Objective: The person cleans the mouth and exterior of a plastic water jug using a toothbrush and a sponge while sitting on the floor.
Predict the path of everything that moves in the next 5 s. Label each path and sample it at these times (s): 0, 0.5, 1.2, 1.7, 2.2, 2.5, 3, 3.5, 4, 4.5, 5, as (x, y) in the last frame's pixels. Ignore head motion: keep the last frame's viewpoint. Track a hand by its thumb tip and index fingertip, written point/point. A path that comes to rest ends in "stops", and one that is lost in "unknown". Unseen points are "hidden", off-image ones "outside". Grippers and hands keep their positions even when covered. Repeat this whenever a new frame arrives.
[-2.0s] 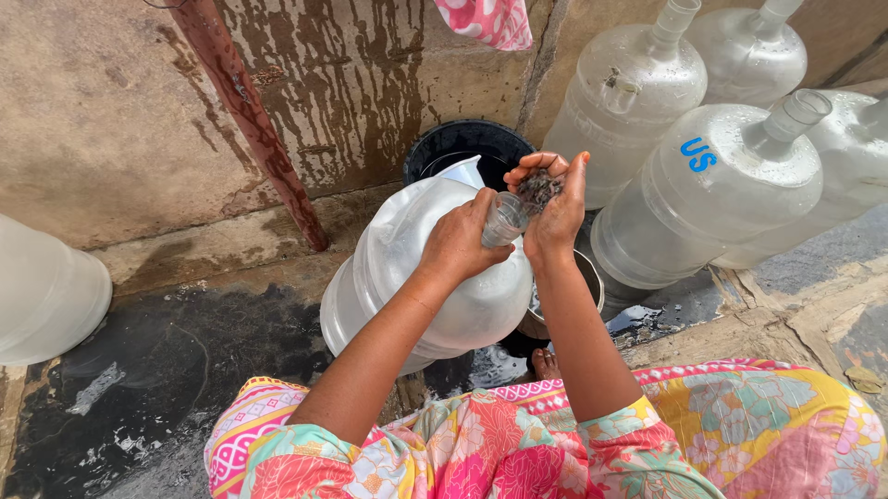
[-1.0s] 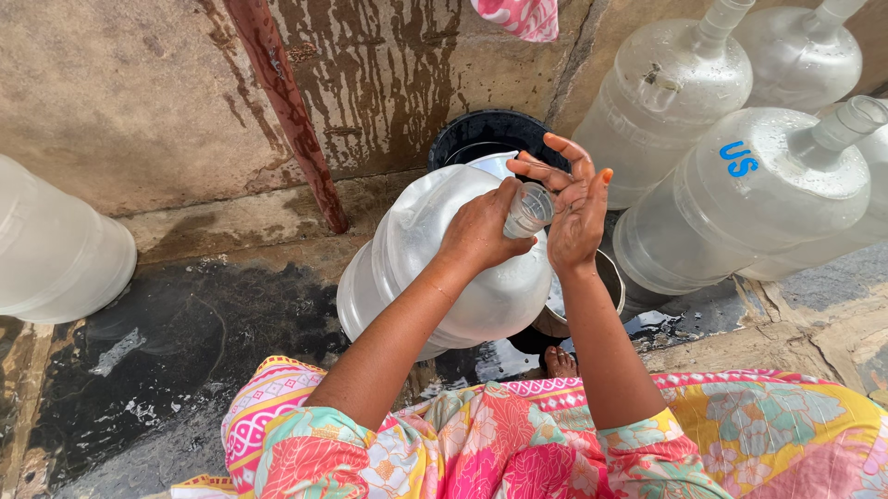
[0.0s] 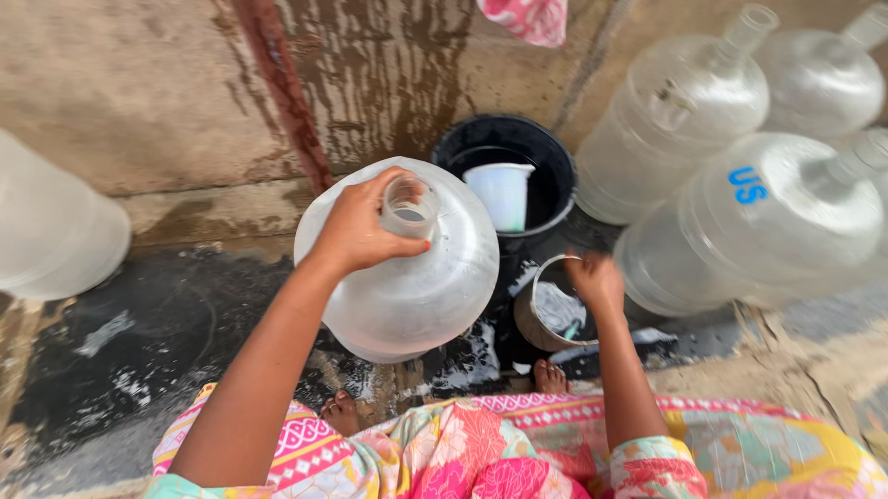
large translucent plastic water jug: (397, 263) (350, 242) (316, 257) (316, 257) (316, 257) (316, 257) (320, 256) (329, 271) (344, 263) (344, 265) (350, 262)
purple and teal toothbrush: hidden hidden (407, 165) (299, 149) (279, 130) (288, 151) (281, 160) (322, 202) (322, 200) (325, 188) (333, 190)
left hand: (422, 244)/(418, 192) (370, 220)/(336, 165) (132, 474)/(103, 433) outside outside outside (342, 179)/(271, 117) (363, 242)/(347, 181) (369, 245)/(353, 219) (338, 208)/(349, 201) (346, 206)/(357, 199)
right hand: (570, 257)/(584, 271) (557, 310)/(571, 303) (438, 181)/(435, 165) (319, 152)/(318, 138) (305, 139)/(299, 119) (306, 146)/(298, 135) (275, 166)/(279, 141) (302, 182)/(328, 191) (297, 163)/(314, 172) (401, 135)/(358, 124) (312, 181)/(310, 173)

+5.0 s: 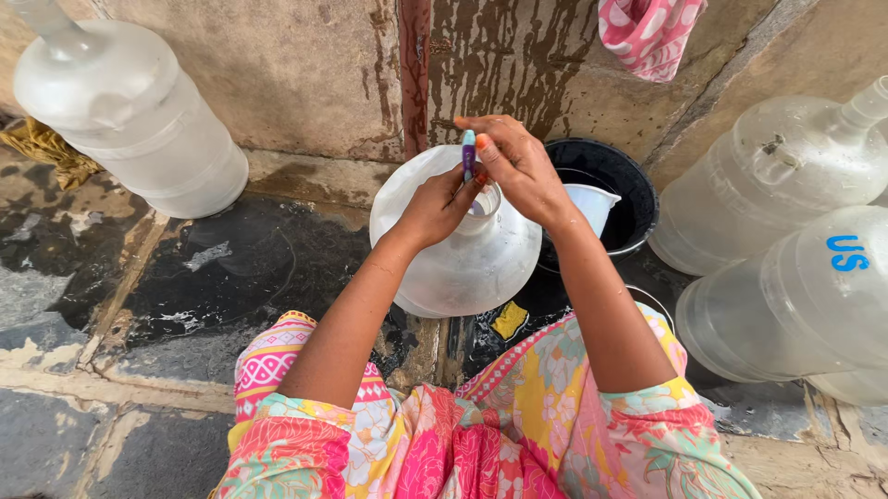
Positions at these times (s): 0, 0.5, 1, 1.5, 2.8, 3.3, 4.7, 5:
large translucent plastic water jug: (455, 233) (456, 232) (443, 233) (441, 233) (440, 227) stops
purple and teal toothbrush: (469, 164) (472, 183) (493, 165) (469, 171) (469, 195) (470, 171) (469, 185) (471, 185)
left hand: (479, 180)/(484, 176) (489, 232)/(487, 170) (483, 227)/(473, 178) (475, 226)/(471, 161) (455, 242)/(473, 167) (457, 236)/(473, 181) (444, 231)/(468, 183) (442, 232)/(468, 186)
right hand: (473, 148)/(467, 142) (472, 156)/(480, 161) (536, 111)/(520, 131) (471, 156)/(481, 153) (474, 173)/(473, 173) (483, 139)/(480, 150) (479, 158)/(477, 156) (486, 162)/(481, 154)

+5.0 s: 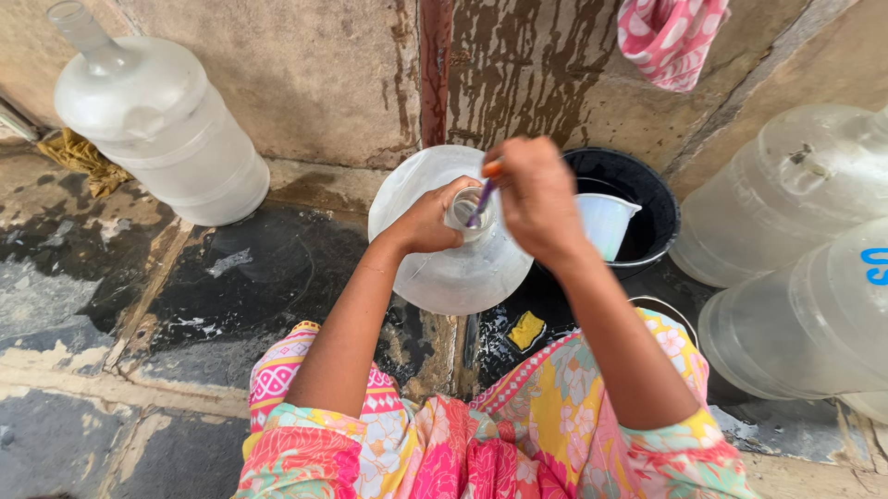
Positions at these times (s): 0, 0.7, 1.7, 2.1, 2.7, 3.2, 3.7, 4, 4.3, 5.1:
purple and teal toothbrush: (484, 197) (480, 204) (481, 202) (484, 211) (501, 200) (504, 208) (487, 193) (482, 204) (505, 186) (477, 210)
left hand: (455, 243)/(481, 197) (457, 243)/(486, 183) (457, 253)/(493, 193) (456, 256)/(492, 208) (455, 256)/(495, 218) (453, 256)/(493, 222) (507, 237)/(487, 182) (482, 260)/(485, 196) (468, 256)/(481, 205) (466, 253)/(485, 184)
right hand: (499, 174)/(494, 167) (484, 185)/(479, 181) (487, 173)/(494, 181) (487, 197)/(485, 193) (519, 171)/(517, 172) (525, 183)/(516, 182) (498, 163)/(498, 165) (489, 180)/(488, 182) (526, 148)/(522, 157) (486, 190)/(479, 185)

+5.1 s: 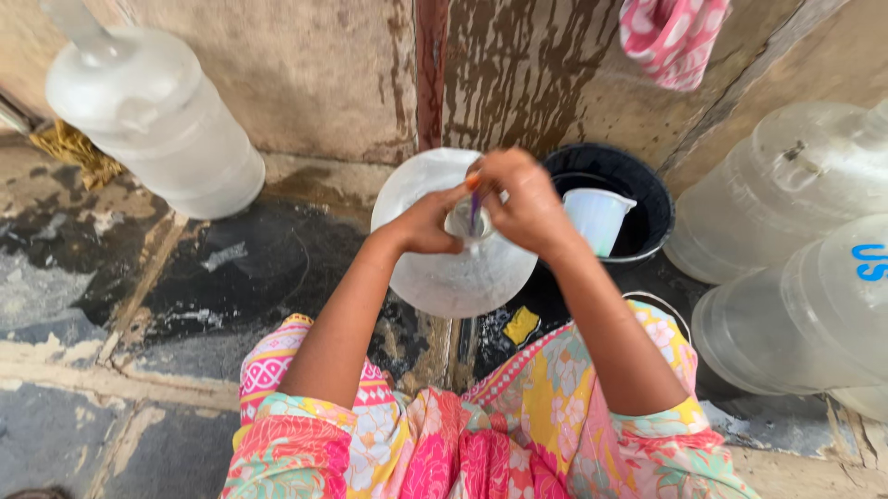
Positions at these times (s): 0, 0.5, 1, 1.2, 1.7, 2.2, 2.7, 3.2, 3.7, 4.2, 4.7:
purple and teal toothbrush: (475, 202) (488, 200) (476, 206) (487, 196) (478, 211) (481, 199) (484, 189) (489, 183) (490, 201) stops
left hand: (463, 246)/(483, 177) (463, 247)/(491, 187) (490, 249)/(494, 182) (487, 251)/(487, 203) (483, 256)/(491, 198) (480, 262)/(486, 222) (496, 258)/(478, 168) (493, 236)/(473, 173) (465, 258)/(480, 193) (460, 257)/(473, 189) (474, 251)/(477, 191)
right hand: (483, 183)/(477, 177) (496, 179)/(491, 178) (477, 190)/(480, 191) (501, 175)/(490, 170) (481, 191)/(472, 186) (469, 205)/(466, 200) (499, 154)/(495, 169) (499, 154)/(495, 168) (497, 167)/(495, 182) (498, 175)/(493, 172) (491, 170)/(484, 169)

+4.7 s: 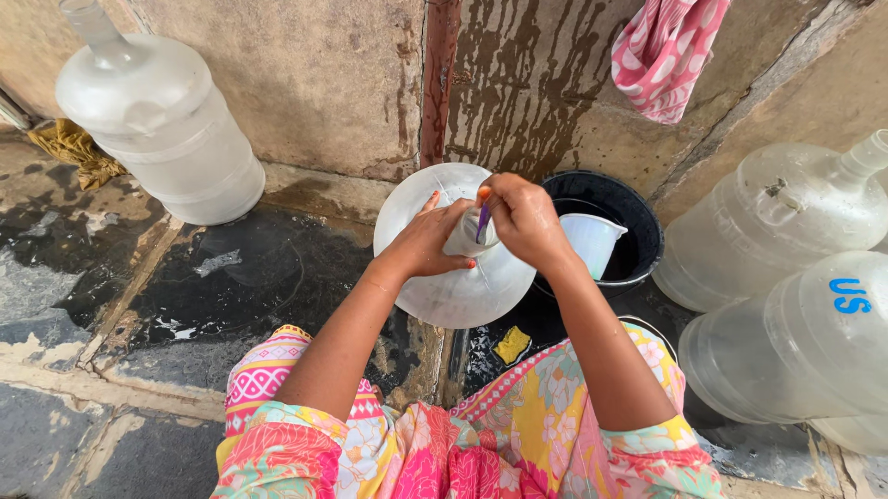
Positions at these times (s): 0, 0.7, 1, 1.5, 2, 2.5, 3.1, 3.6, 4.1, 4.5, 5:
large translucent plastic water jug: (455, 247) (456, 250) (458, 253) (442, 247) stops
purple and teal toothbrush: (483, 218) (499, 215) (486, 224) (481, 210) (481, 221) (472, 222) (474, 222) (468, 227) (463, 234) (485, 226) (504, 230)
left hand: (471, 269)/(476, 210) (475, 270)/(477, 213) (471, 270)/(482, 210) (471, 260)/(472, 203) (458, 274)/(472, 213) (457, 272)/(478, 204) (454, 277)/(478, 212) (455, 273)/(478, 215) (451, 269)/(474, 222) (449, 268)/(475, 227) (448, 267)/(475, 231)
right hand: (490, 191)/(484, 190) (523, 197)/(512, 192) (493, 205)/(485, 202) (490, 190)/(486, 198) (482, 196)/(483, 200) (479, 190)/(483, 198) (476, 194)/(479, 204) (471, 210)/(471, 211) (468, 212)/(466, 210) (500, 204)/(499, 207) (528, 216)/(523, 216)

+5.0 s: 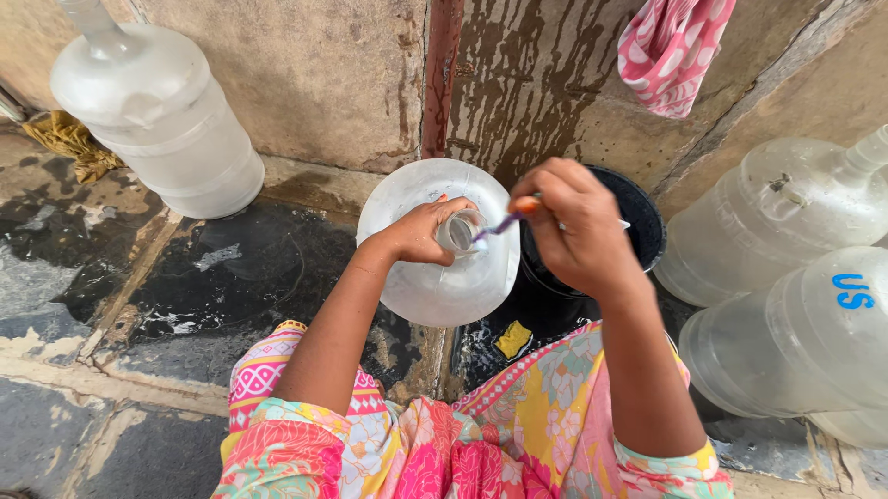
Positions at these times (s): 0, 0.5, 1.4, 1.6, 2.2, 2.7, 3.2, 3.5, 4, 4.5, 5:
purple and teal toothbrush: (506, 222) (506, 222) (473, 232) (469, 221) (476, 217) (471, 221) (467, 227) (474, 192) (478, 206) (462, 235) (483, 206)
left hand: (447, 259)/(474, 223) (468, 270)/(473, 206) (450, 267)/(467, 227) (450, 269)/(474, 213) (447, 265)/(472, 215) (445, 262)/(475, 202) (465, 259)/(471, 187) (471, 239)/(466, 183) (456, 264)/(475, 199) (456, 261)/(474, 221) (464, 261)/(486, 193)
right hand: (531, 208)/(526, 208) (532, 208)/(528, 210) (476, 215)/(475, 212) (473, 197)/(476, 201) (489, 189)/(485, 189) (477, 199)/(474, 195) (469, 210)/(471, 207) (486, 179)/(476, 181) (484, 182)/(481, 199) (466, 224)/(461, 217) (491, 180)/(489, 195)

